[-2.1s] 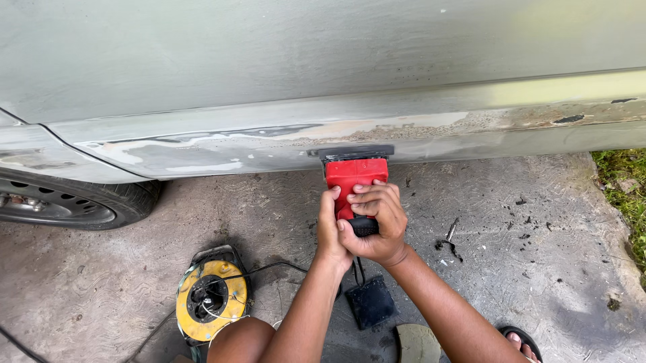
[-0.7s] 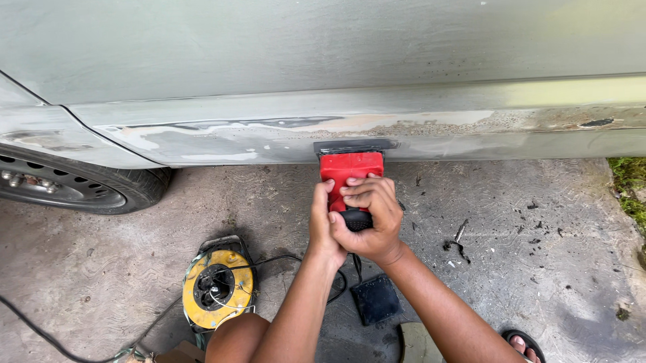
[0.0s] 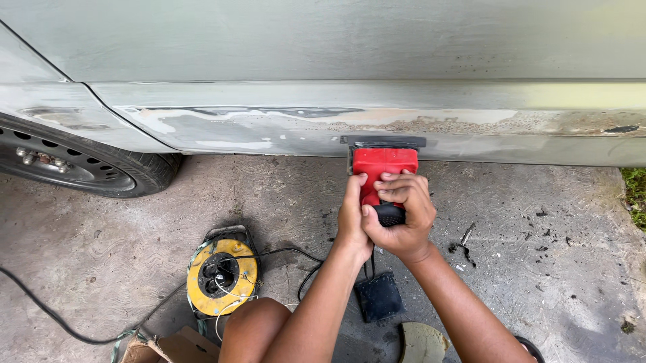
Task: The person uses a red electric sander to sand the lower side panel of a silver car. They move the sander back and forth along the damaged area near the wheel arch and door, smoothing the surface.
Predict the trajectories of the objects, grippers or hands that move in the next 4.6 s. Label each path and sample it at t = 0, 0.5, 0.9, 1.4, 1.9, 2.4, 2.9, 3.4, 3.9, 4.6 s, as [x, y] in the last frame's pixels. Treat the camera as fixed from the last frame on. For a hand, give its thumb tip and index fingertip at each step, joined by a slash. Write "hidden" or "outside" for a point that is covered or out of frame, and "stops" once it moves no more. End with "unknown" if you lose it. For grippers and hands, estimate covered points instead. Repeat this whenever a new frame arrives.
red electric sander: [385, 169] [346, 168] [381, 168] [385, 171] [384, 169] [379, 171] [376, 172] [351, 168] [333, 169] [361, 167]
left hand: [373, 163]/[382, 175] [335, 162]/[348, 172] [371, 161]/[379, 174] [375, 166]/[382, 177] [367, 166]/[382, 176] [370, 166]/[380, 178] [368, 165]/[377, 178] [338, 167]/[350, 176] [324, 169]/[337, 175] [354, 163]/[366, 173]
right hand: [362, 203]/[379, 199] [321, 203]/[336, 197] [358, 203]/[376, 198] [364, 204]/[381, 200] [364, 204]/[377, 199] [358, 204]/[372, 199] [355, 203]/[370, 199] [329, 204]/[344, 199] [315, 206]/[331, 200] [343, 204]/[360, 197]

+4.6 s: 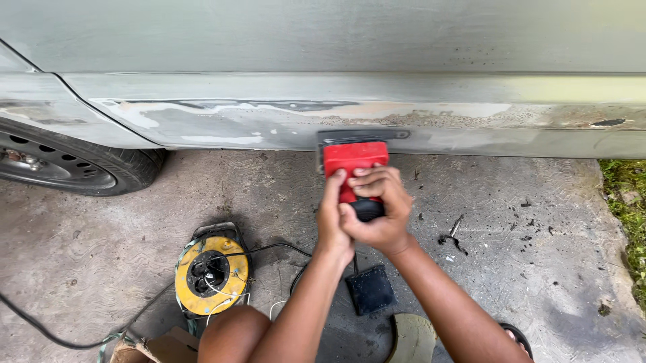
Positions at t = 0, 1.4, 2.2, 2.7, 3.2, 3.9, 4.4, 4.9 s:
red electric sander: [355, 164] [327, 163] [343, 164] [353, 164] [396, 163] [335, 165] [363, 163] [390, 163]
left hand: [347, 160]/[359, 170] [319, 158]/[330, 171] [332, 161]/[342, 169] [346, 159]/[355, 172] [394, 163]/[398, 182] [329, 159]/[339, 173] [356, 161]/[365, 175] [386, 162]/[393, 179]
right hand: [338, 203]/[356, 195] [309, 203]/[327, 194] [325, 202]/[342, 195] [339, 201]/[356, 194] [384, 199]/[400, 192] [319, 202]/[336, 193] [349, 201]/[365, 193] [376, 199]/[393, 192]

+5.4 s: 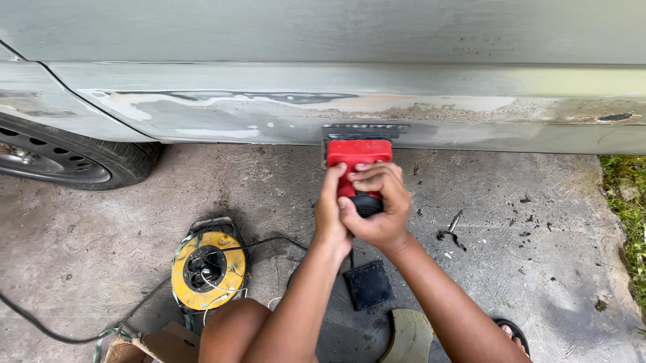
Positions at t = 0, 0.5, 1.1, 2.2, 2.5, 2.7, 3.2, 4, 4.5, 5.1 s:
red electric sander: [358, 160] [370, 155] [394, 151] [520, 150] [419, 140] [382, 144] [584, 135] [443, 136] [518, 144] [370, 139]
left hand: [350, 155]/[358, 166] [356, 151]/[367, 161] [386, 149]/[397, 174] [502, 155]/[500, 191] [399, 142]/[417, 137] [348, 149]/[376, 144] [617, 152]/[598, 180] [481, 242]/[460, 169] [564, 230]/[570, 180] [377, 222]/[365, 170]
right hand: [338, 195]/[354, 189] [348, 194]/[361, 186] [376, 193]/[393, 186] [506, 191]/[512, 189] [392, 188]/[398, 183] [355, 199]/[361, 191] [635, 180]/[604, 162] [432, 191]/[430, 183] [532, 198]/[522, 187] [342, 190]/[354, 186]

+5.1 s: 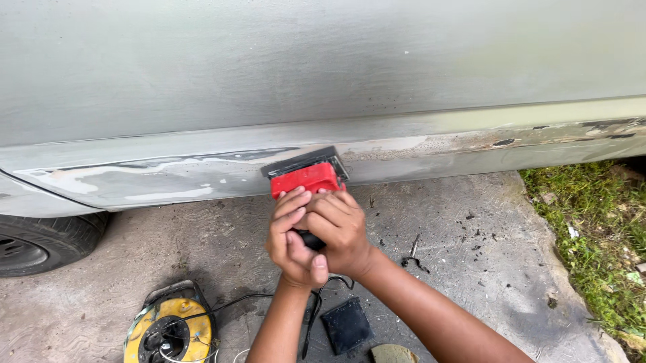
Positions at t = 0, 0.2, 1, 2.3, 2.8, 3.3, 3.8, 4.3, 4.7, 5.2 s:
red electric sander: [306, 185] [362, 172] [360, 163] [361, 160] [528, 148] [432, 159] [333, 167] [466, 144] [351, 141] [398, 136]
left hand: [321, 259]/[306, 213] [401, 249]/[379, 202] [393, 246]/[383, 195] [378, 231]/[358, 180] [604, 206]/[602, 162] [476, 227]/[468, 182] [350, 234]/[338, 188] [555, 186]/[530, 147] [376, 192]/[366, 147] [445, 188]/[427, 146]
right hand: [287, 234]/[298, 229] [363, 220]/[367, 214] [355, 216]/[358, 207] [341, 201]/[347, 201] [566, 187]/[546, 178] [442, 196]/[435, 194] [314, 210]/[320, 206] [514, 155]/[510, 168] [348, 175]/[347, 176] [409, 169]/[408, 171]

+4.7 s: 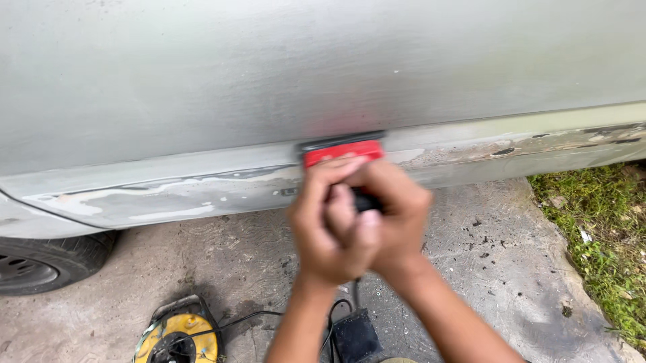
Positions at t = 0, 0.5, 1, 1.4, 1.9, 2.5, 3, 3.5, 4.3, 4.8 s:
red electric sander: [343, 160] [390, 154] [446, 155] [319, 162] [439, 149] [395, 153] [299, 161] [481, 145] [303, 161] [423, 155]
left hand: [368, 212]/[358, 166] [436, 207]/[418, 164] [528, 192]/[501, 153] [331, 216]/[322, 177] [513, 194]/[489, 159] [449, 202]/[430, 159] [296, 222]/[287, 189] [576, 187]/[548, 148] [317, 221]/[308, 183] [497, 218]/[480, 170]
right hand: [342, 194]/[341, 194] [404, 185]/[403, 187] [497, 169]/[493, 175] [314, 194]/[316, 193] [482, 175]/[477, 181] [425, 181]/[424, 189] [281, 204]/[282, 198] [541, 200]/[516, 181] [337, 198]/[338, 196] [478, 202]/[462, 195]

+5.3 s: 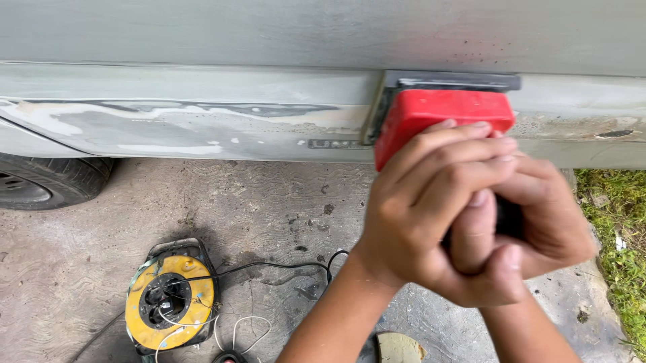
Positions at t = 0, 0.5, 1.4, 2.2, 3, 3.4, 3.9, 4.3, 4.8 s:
red electric sander: [443, 121] [464, 120] [437, 125] [493, 123] [430, 121] [509, 128] [400, 119] [497, 123] [466, 123]
left hand: [510, 244]/[511, 170] [561, 240]/[548, 168] [512, 240]/[505, 163] [592, 246]/[585, 176] [488, 243]/[489, 170] [615, 262]/[604, 180] [441, 237]/[444, 170] [595, 250]/[587, 171] [533, 250]/[535, 176]
right hand: [495, 188]/[474, 173] [539, 192]/[520, 179] [504, 174]/[491, 169] [612, 244]/[619, 201] [486, 192]/[472, 172] [577, 235]/[558, 208] [435, 187]/[424, 176] [592, 252]/[567, 189] [520, 198]/[498, 182]

